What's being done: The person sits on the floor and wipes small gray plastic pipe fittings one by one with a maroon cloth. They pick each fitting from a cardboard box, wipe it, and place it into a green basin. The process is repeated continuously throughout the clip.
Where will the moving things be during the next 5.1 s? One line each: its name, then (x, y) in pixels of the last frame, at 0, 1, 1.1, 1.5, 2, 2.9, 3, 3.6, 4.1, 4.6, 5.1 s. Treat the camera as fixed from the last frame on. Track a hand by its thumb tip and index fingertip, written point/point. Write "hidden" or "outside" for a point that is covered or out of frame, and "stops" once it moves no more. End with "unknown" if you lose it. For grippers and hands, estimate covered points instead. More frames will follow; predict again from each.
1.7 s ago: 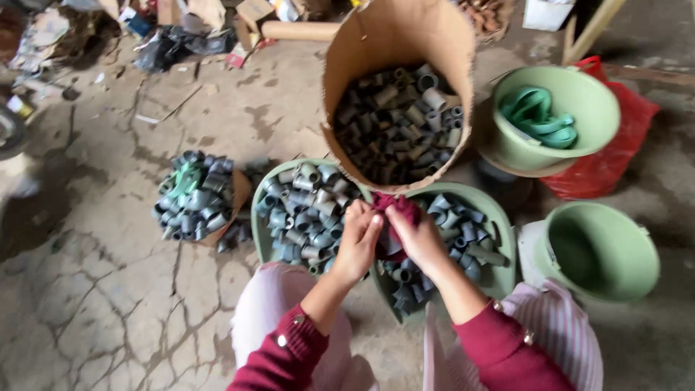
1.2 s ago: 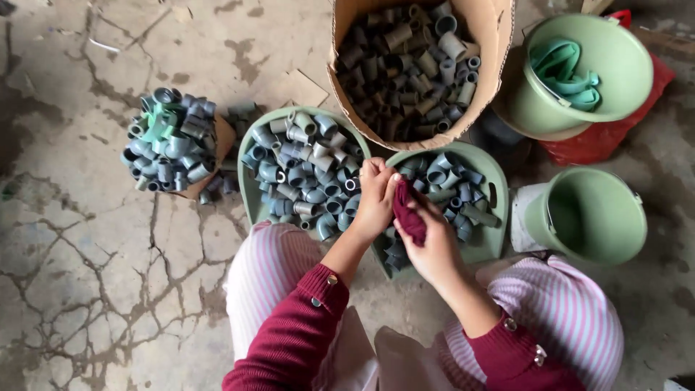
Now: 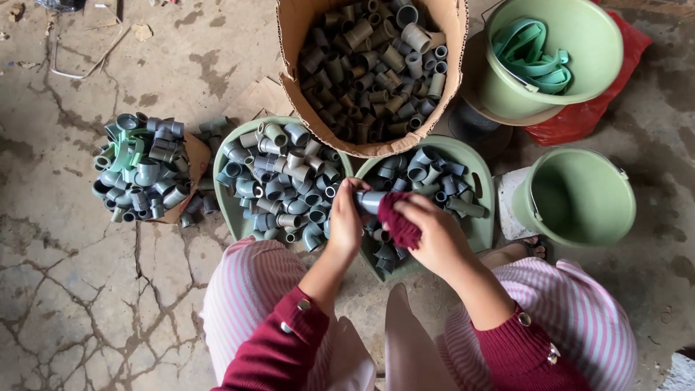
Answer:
maroon cloth: (399, 219) (414, 210) (413, 212) (429, 215) (385, 214) (375, 232) (390, 222) (386, 242) (402, 215) (393, 222) (394, 229)
blue-gray pipe fitting: (370, 202) (349, 186) (345, 186) (350, 198) (292, 186) (325, 190) (336, 200) (354, 215) (369, 227) (355, 218) (335, 244)
left hand: (347, 182)/(374, 190) (371, 202)/(372, 195) (360, 196)/(370, 196) (384, 220)/(376, 209) (373, 204)/(366, 214) (347, 185)/(365, 187) (351, 192)/(370, 203) (398, 208)/(388, 223) (359, 182)/(386, 196) (345, 178)/(374, 188) (347, 187)/(367, 212)
right hand: (392, 229)/(393, 208) (395, 210)/(410, 194) (393, 210)/(412, 197) (411, 189)/(416, 191) (368, 241)/(389, 202) (362, 245)/(368, 218) (373, 228)/(379, 201) (375, 247)/(397, 257) (388, 207)/(394, 222) (390, 206)/(391, 223) (371, 217)/(380, 216)

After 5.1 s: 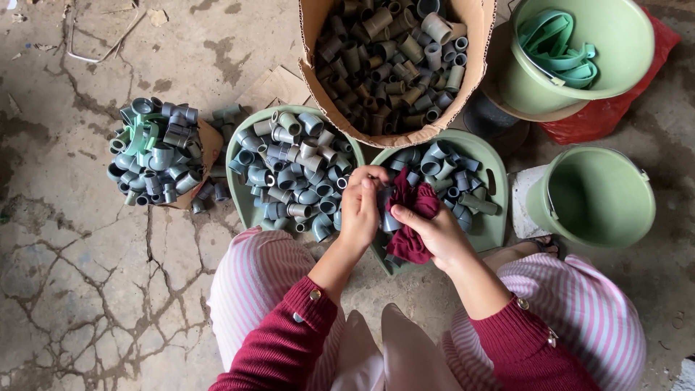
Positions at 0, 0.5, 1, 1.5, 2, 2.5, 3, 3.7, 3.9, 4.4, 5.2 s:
maroon cloth: (412, 219) (413, 221) (424, 228) (431, 219) (435, 186) (400, 181) (483, 133) (504, 126) (493, 131) (475, 126) (490, 100)
blue-gray pipe fitting: (389, 214) (395, 226) (401, 230) (405, 226) (396, 203) (399, 193) (402, 185) (408, 215) (411, 182) stops
left hand: (366, 176)/(385, 201) (388, 185)/(386, 210) (390, 193)/(395, 215) (405, 189)/(405, 217) (375, 163)/(404, 183) (385, 176)/(398, 183) (384, 175)/(405, 185) (426, 218)/(417, 209) (437, 216)/(421, 198) (381, 179)/(392, 180) (397, 98)/(396, 100)
right hand: (389, 207)/(397, 206) (388, 213)/(389, 204) (409, 207)/(402, 207) (410, 211)/(415, 207) (415, 197)/(441, 176) (409, 205)/(397, 183) (480, 156)/(486, 140) (514, 143)/(512, 118) (502, 149)/(499, 120) (475, 140)/(479, 118) (492, 87)/(492, 87)

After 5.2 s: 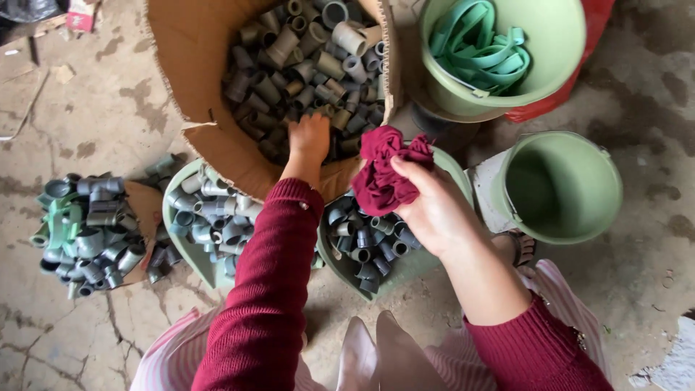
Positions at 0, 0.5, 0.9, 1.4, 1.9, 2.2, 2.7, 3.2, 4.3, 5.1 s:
maroon cloth: (388, 171) (395, 175) (383, 222) (318, 337) (328, 314) (353, 292) (351, 305) (333, 312) (324, 308) (339, 317)
small beige-gray pipe fitting: hidden hidden (330, 218) (307, 291) (318, 282) (324, 276) (319, 282) (313, 289) (293, 294) (311, 298)
left hand: (322, 130)/(323, 131) (330, 137)/(320, 145) (323, 194)/(330, 193) (292, 286)/(316, 285) (293, 267)/(321, 259) (311, 269)/(335, 266) (312, 277)/(324, 276) (287, 280)/(314, 280) (253, 275)/(305, 284) (291, 300)/(318, 271)
right hand: (385, 156)/(387, 152) (383, 159)/(390, 151) (357, 228)/(375, 204) (320, 343)/(306, 326) (326, 318)/(314, 307) (335, 294)/(344, 273) (331, 311)/(341, 292) (321, 319)/(330, 304) (306, 319)/(318, 298) (339, 324)/(328, 303)

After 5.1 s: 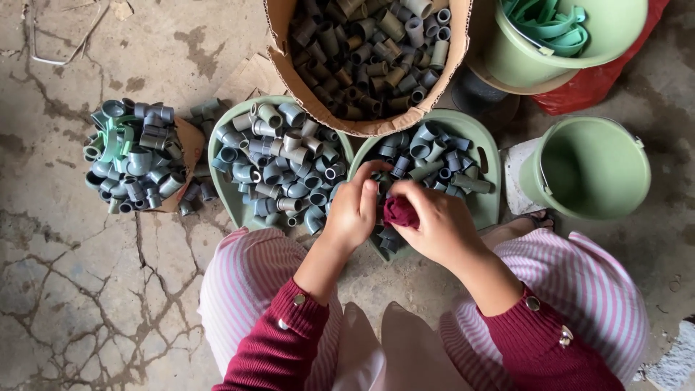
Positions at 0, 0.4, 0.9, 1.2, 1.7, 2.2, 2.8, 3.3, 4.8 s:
maroon cloth: (400, 211) (389, 240) (421, 183) (408, 194) (416, 198) (410, 238) (411, 195) (536, 150) (442, 109)
small beige-gray pipe fitting: (382, 185) (380, 187) (379, 182) (384, 190) hidden hidden (392, 198) (405, 259) hidden
left hand: (369, 178)/(389, 166) (388, 209)/(378, 165) (391, 185)/(384, 162) (387, 194)/(391, 173) (398, 194)/(403, 184) (400, 194)/(405, 192) (399, 211)/(398, 184) (411, 264)/(398, 267) (359, 62)/(343, 50)
right hand: (396, 220)/(394, 195) (375, 216)/(372, 217) (409, 189)/(425, 159) (421, 206)/(396, 198) (402, 206)/(410, 192) (399, 208)/(395, 215) (416, 195)/(405, 189) (524, 150)/(543, 139) (453, 87)/(431, 94)

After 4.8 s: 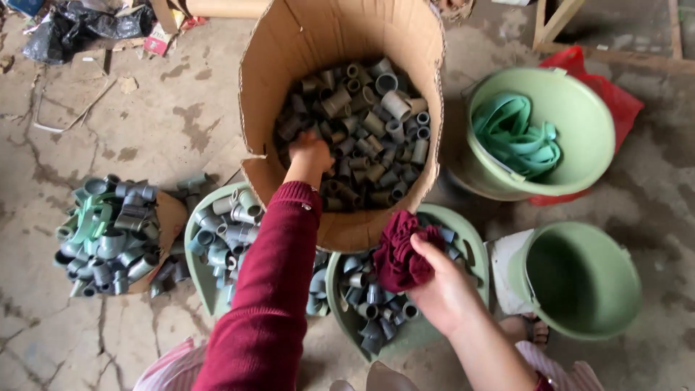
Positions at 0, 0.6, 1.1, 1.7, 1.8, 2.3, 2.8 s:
maroon cloth: (404, 252) (402, 248) (409, 289) (324, 384) (350, 375) (355, 360) (367, 342)
teal-gray pipe fitting: hidden (332, 143) (367, 299) (315, 320) (319, 353) (335, 333) (338, 339)
left hand: (336, 162)/(321, 149) (336, 142)/(342, 143) (354, 300)/(349, 256) (302, 333)/(325, 302) (294, 336)/(329, 308) (306, 317)/(356, 300) (311, 313)/(354, 312)
right hand: (412, 237)/(395, 228) (406, 234)/(392, 221) (384, 282)/(390, 258) (314, 383)/(304, 375) (335, 364)/(339, 355) (341, 356)/(342, 350) (345, 353)/(353, 339)

